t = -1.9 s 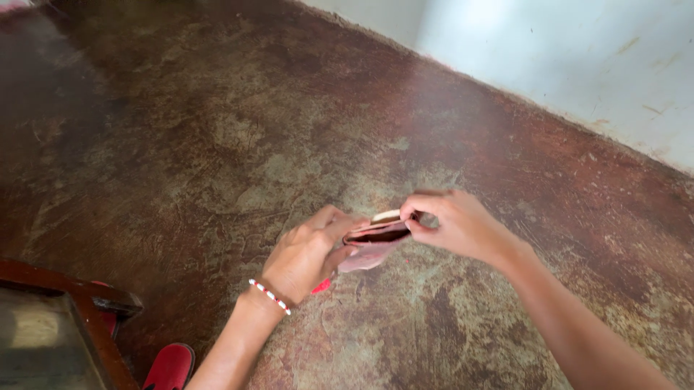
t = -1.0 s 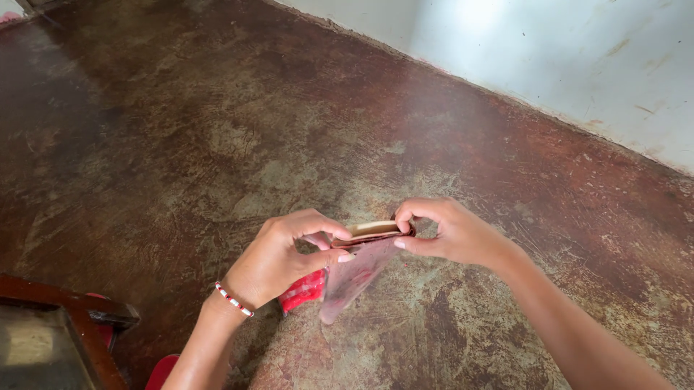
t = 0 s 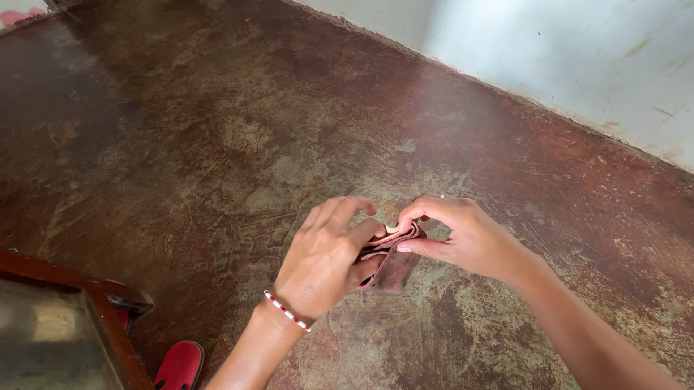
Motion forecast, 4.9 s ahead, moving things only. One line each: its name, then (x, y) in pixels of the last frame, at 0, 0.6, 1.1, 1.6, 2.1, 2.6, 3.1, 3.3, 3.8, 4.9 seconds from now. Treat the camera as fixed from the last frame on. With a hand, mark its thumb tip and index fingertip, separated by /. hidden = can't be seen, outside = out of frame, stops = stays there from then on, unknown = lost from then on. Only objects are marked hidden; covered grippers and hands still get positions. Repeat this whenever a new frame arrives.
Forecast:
folded pink cloth: (393, 258) (401, 266) (399, 262) (389, 259) (399, 267) (405, 268) (380, 261) (393, 263) (402, 242) (377, 242)
left hand: (376, 264)/(377, 234) (381, 262)/(382, 239) (371, 257)/(374, 239) (362, 260)/(361, 246) (376, 259)/(377, 253) (390, 257)/(395, 243) (373, 243)/(376, 229) (376, 244)/(378, 232) (377, 265)/(367, 236) (364, 254)/(368, 236)
right hand: (403, 252)/(401, 230) (401, 255)/(396, 239) (401, 251)/(396, 226) (407, 231)/(410, 236) (407, 228)/(418, 238) (408, 223)/(411, 225) (397, 257)/(394, 247) (401, 241)/(404, 233) (427, 213)/(431, 206) (404, 246)/(399, 217)

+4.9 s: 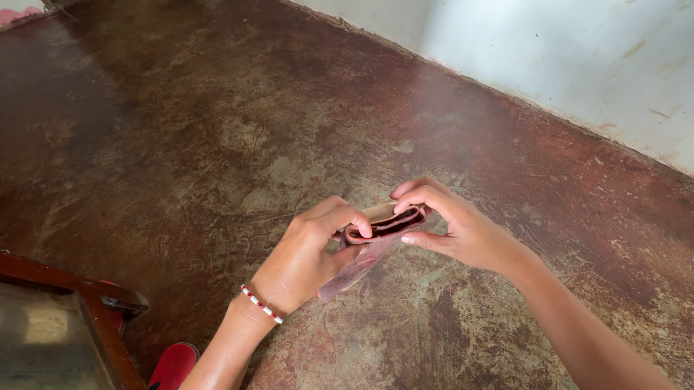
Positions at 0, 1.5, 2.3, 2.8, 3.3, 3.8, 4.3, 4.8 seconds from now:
folded pink cloth: (374, 241) (402, 238) (395, 249) (408, 237) (378, 241) (475, 192) (414, 362) (386, 355)
left hand: (362, 251)/(365, 234) (382, 250)/(375, 211) (376, 283)/(372, 248) (358, 255)/(361, 244) (346, 243)/(339, 229) (303, 243)/(292, 231) (302, 274)/(292, 263) (303, 277)/(295, 265)
right hand: (401, 244)/(396, 216) (417, 214)/(415, 181) (425, 243)/(413, 230) (445, 204)/(440, 183) (427, 229)/(424, 203) (473, 201)/(474, 192) (413, 325)/(415, 336) (443, 347)/(429, 351)

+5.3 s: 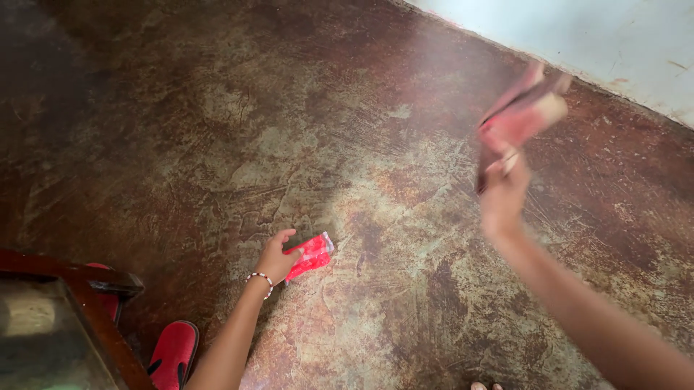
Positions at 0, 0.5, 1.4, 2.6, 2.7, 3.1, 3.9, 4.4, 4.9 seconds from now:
folded pink cloth: (518, 119) (377, 281) (367, 200) (411, 253) stops
red plastic packet: (309, 256) (318, 249) (246, 244) (308, 261) (319, 248) stops
left hand: (301, 251)/(292, 232) (312, 276)/(298, 238) (256, 249)/(252, 253) (316, 253)/(312, 252) (328, 255)/(333, 262) (388, 334)/(393, 332) (372, 306)/(365, 276) (373, 320)/(370, 285) (373, 318)/(372, 284)
right hand: (477, 179)/(467, 162) (403, 248)/(395, 246) (393, 217)/(381, 209) (432, 227)/(433, 221) (417, 226)/(409, 218) (376, 329)/(366, 319) (425, 232)/(402, 233) (408, 271)/(394, 262) (406, 266)/(399, 265)

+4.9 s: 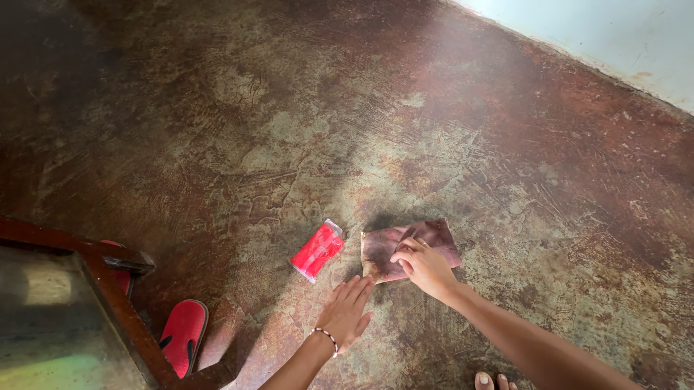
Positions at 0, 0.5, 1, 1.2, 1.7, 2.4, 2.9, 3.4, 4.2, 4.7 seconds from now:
red flip-flop: (183, 337) (183, 337) (183, 337) (183, 337) (183, 337) (183, 337) (183, 337) (183, 337) (165, 360) (144, 337)
left hand: (372, 315)/(370, 281) (373, 319)/(371, 281) (377, 314)/(373, 279) (377, 313)/(373, 280) (368, 289)/(369, 285) (360, 288)/(355, 286) (365, 282)/(355, 278) (362, 271)/(354, 274) (221, 308)/(200, 310) (203, 315)/(169, 324)
right hand: (404, 263)/(398, 261) (398, 266)/(400, 264) (422, 278)/(420, 273) (404, 276)/(399, 267) (416, 293)/(424, 292) (429, 237)/(426, 225) (405, 292)/(407, 287) (403, 313)/(404, 309) (377, 318)/(379, 314) (380, 317)/(383, 315)

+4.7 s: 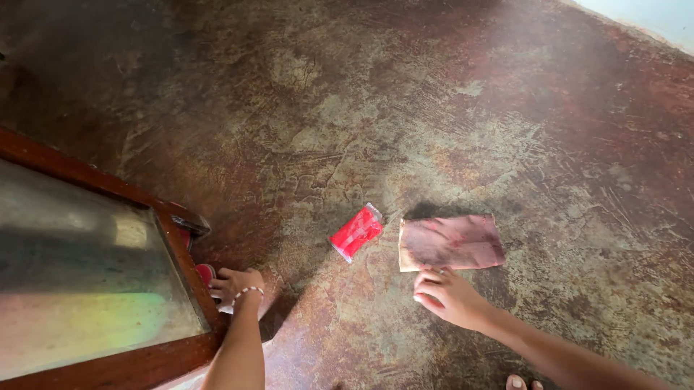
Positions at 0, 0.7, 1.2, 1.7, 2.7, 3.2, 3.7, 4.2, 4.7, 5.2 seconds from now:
red plastic packet: (357, 232) (357, 232) (357, 232) (361, 223) (427, 227) (424, 237) (417, 248) (421, 252) (430, 244) (422, 235)
red flip-flop: (204, 278) (215, 264) (176, 322) stops
left hand: (249, 270)/(220, 273) (233, 268)/(209, 255) (271, 241)/(256, 230) (358, 246)/(340, 220) (423, 258)/(406, 222) (424, 262)/(411, 244) (420, 272)/(404, 255) (417, 268)/(389, 208) (417, 253)/(387, 199) (423, 248)/(402, 234)
right hand: (416, 302)/(419, 300) (413, 294)/(415, 293) (413, 295)/(416, 294) (404, 293)/(407, 292) (426, 233)/(421, 227) (424, 238)/(416, 234) (417, 252)/(413, 239) (418, 257)/(418, 237) (427, 243)/(425, 231) (415, 224)/(410, 226)

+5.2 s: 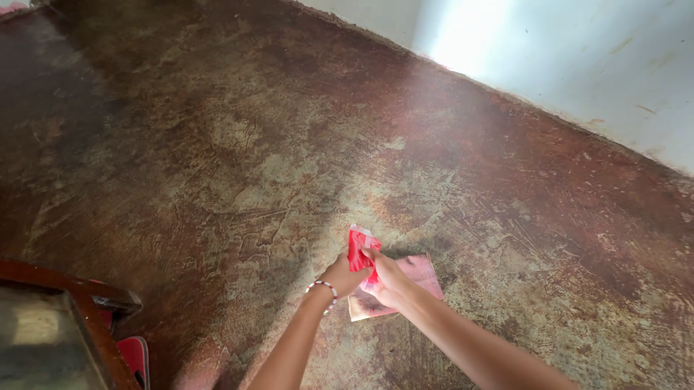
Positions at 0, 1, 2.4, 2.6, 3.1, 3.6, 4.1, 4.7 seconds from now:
red plastic packet: (363, 255) (341, 267) (346, 278) (346, 278) (348, 278) (349, 281) stops
left hand: (371, 271)/(352, 263) (354, 269)/(351, 262) (354, 284)/(351, 276) (355, 285)/(352, 276) (357, 283)/(354, 278) (357, 287)/(354, 280) stops
right hand: (361, 251)/(357, 255) (357, 251)/(341, 267) (350, 268)/(341, 273) (350, 268)/(342, 274) (356, 271)/(344, 275) (354, 273)/(343, 278) stops

